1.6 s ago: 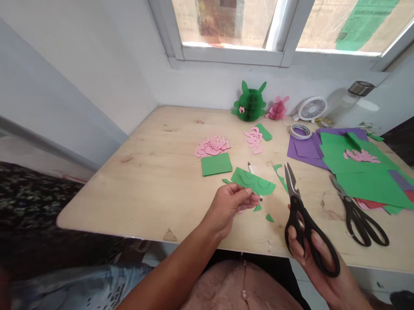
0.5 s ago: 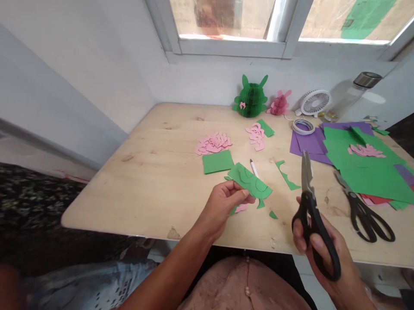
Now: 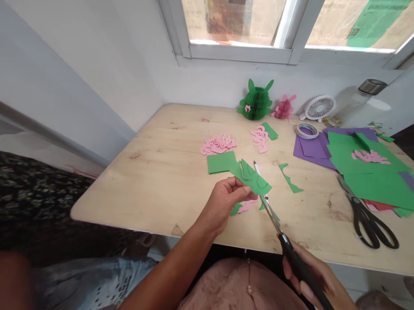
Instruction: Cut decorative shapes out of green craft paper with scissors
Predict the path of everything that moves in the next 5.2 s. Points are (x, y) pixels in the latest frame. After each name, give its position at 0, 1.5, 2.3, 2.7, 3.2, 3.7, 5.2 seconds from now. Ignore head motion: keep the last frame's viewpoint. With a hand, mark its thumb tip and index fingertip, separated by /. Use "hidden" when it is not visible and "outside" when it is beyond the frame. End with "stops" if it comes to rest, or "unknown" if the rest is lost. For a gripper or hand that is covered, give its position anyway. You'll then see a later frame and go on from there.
black-handled kitchen scissors: (289, 246) (281, 238) (282, 239) (284, 238) (280, 235) (279, 233) (278, 232)
folded green paper with drawn outlines: (251, 178) (262, 186) stops
left hand: (254, 189)/(249, 193) (266, 195)/(259, 198) stops
right hand: (301, 284)/(278, 241) (281, 263)/(271, 230) (283, 265)/(272, 229) (286, 263)/(273, 230) (278, 261)/(275, 226) (278, 258)/(276, 225) (278, 256)/(278, 223)

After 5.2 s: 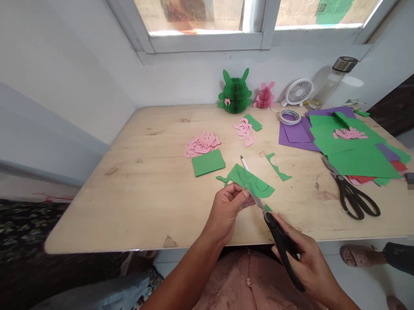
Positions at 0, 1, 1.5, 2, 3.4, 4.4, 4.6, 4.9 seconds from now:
left hand: (253, 192)/(247, 196) (253, 190)/(247, 195) (251, 189)/(246, 195) (252, 190)/(248, 195) (252, 189)/(249, 190) (252, 188)/(251, 188) stops

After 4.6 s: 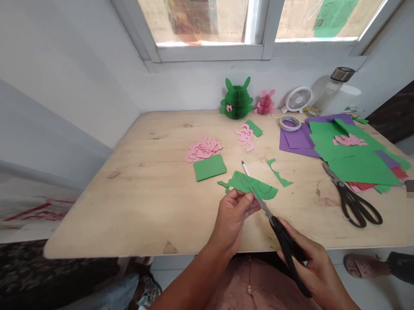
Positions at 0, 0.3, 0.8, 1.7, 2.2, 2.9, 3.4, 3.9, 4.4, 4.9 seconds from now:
black-handled kitchen scissors: (277, 226) (276, 226) (277, 226) (277, 225) (277, 225) (281, 233) (288, 243) (296, 194) (292, 189) (291, 187)
folded green paper with drawn outlines: (254, 185) (253, 185) (254, 186) (253, 184) (253, 185) (252, 185) (251, 183) (264, 198) stops
left hand: (255, 194)/(254, 193) (254, 193)/(254, 193) (256, 193)/(256, 192) (255, 191)/(255, 192) (256, 191)/(255, 192) (256, 192)/(255, 195) (251, 190)/(250, 195) (264, 204)/(264, 208) (266, 206)/(267, 210) (270, 212)/(271, 211)
right hand: (281, 250)/(275, 219) (280, 249)/(275, 220) (281, 250)/(276, 220) (280, 248)/(275, 218) (280, 248)/(275, 219) (290, 260)/(270, 231) (295, 268)/(277, 239) (285, 213)/(288, 189) (279, 205)/(285, 182) (278, 206)/(285, 181)

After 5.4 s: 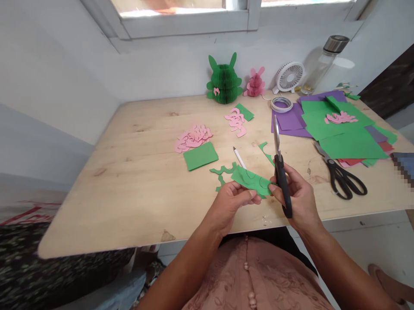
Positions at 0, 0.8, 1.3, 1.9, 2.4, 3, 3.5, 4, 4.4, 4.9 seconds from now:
black-handled kitchen scissors: (281, 168) (279, 168) (285, 172) (283, 161) (276, 163) (284, 172) (284, 161) (286, 161) (283, 159) (284, 155)
folded green paper with drawn outlines: (252, 181) (249, 177) (247, 175) (251, 177) (257, 180) (263, 199) (265, 190) (258, 171) stops
left hand: (258, 192)/(259, 190) (249, 182)/(249, 179) (247, 178)/(246, 177) (249, 184)/(251, 183) (254, 190)/(256, 192) (253, 181)/(255, 180) (249, 182)/(245, 180) (245, 181)/(238, 181) stops
right hand: (268, 186)/(274, 161) (268, 185)/(273, 164) (272, 188)/(277, 166) (270, 180)/(276, 157) (263, 182)/(271, 158) (269, 198)/(271, 166) (272, 181)/(275, 158) (270, 180)/(280, 159) (265, 177)/(275, 157) (267, 174)/(274, 153)

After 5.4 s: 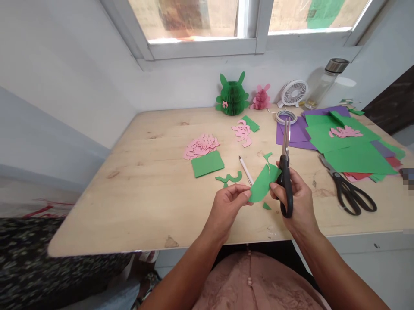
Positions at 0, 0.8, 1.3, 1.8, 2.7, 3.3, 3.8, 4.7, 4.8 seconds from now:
black-handled kitchen scissors: (285, 166) (283, 178) (275, 183) (267, 177) (267, 176) (275, 204) (275, 204) (272, 178) (268, 178)
folded green paper with drawn outlines: (264, 183) (243, 176) (240, 186) (240, 195) (234, 197) (234, 194) (233, 188) (244, 194) (244, 194)
left hand: (254, 192)/(254, 192) (245, 181)/(240, 184) (251, 190)/(248, 185) (239, 191)/(239, 187) (241, 188)/(235, 190) (235, 184)/(227, 187) (232, 187)/(229, 188) (237, 204)/(247, 207) (240, 206)/(249, 210)
right hand: (270, 184)/(276, 164) (269, 192)/(273, 176) (260, 199)/(270, 178) (258, 197)/(262, 172) (260, 193)/(261, 173) (270, 224)/(264, 200) (271, 223)/(263, 200) (260, 197)/(258, 179) (256, 198)/(255, 179)

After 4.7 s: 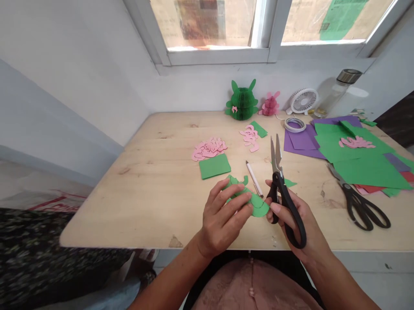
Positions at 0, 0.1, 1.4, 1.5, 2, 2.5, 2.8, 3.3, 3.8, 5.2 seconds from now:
black-handled kitchen scissors: (280, 185) (277, 185) (292, 182) (297, 179) (287, 182) (274, 191) (273, 190) (275, 192) (271, 190) (290, 227)
folded green paper with drawn outlines: (252, 200) (252, 200) (253, 195) (255, 194) (256, 216) (257, 209) (254, 206) (255, 207) (253, 207) (238, 196)
left hand: (245, 209)/(255, 213) (248, 211)/(257, 216) (248, 202)/(242, 202) (247, 203)/(241, 202) (249, 208)/(248, 207) (253, 202)/(252, 193) (252, 204)/(253, 207) (254, 207)/(256, 208) (251, 206)/(253, 205) (240, 198)/(240, 197)
right hand: (268, 203)/(266, 185) (264, 205)/(262, 185) (275, 193)/(281, 177) (280, 191)/(285, 175) (274, 198)/(276, 177) (261, 208)/(264, 185) (260, 206)/(262, 186) (263, 205)/(266, 186) (261, 205)/(264, 184) (290, 251)/(279, 224)

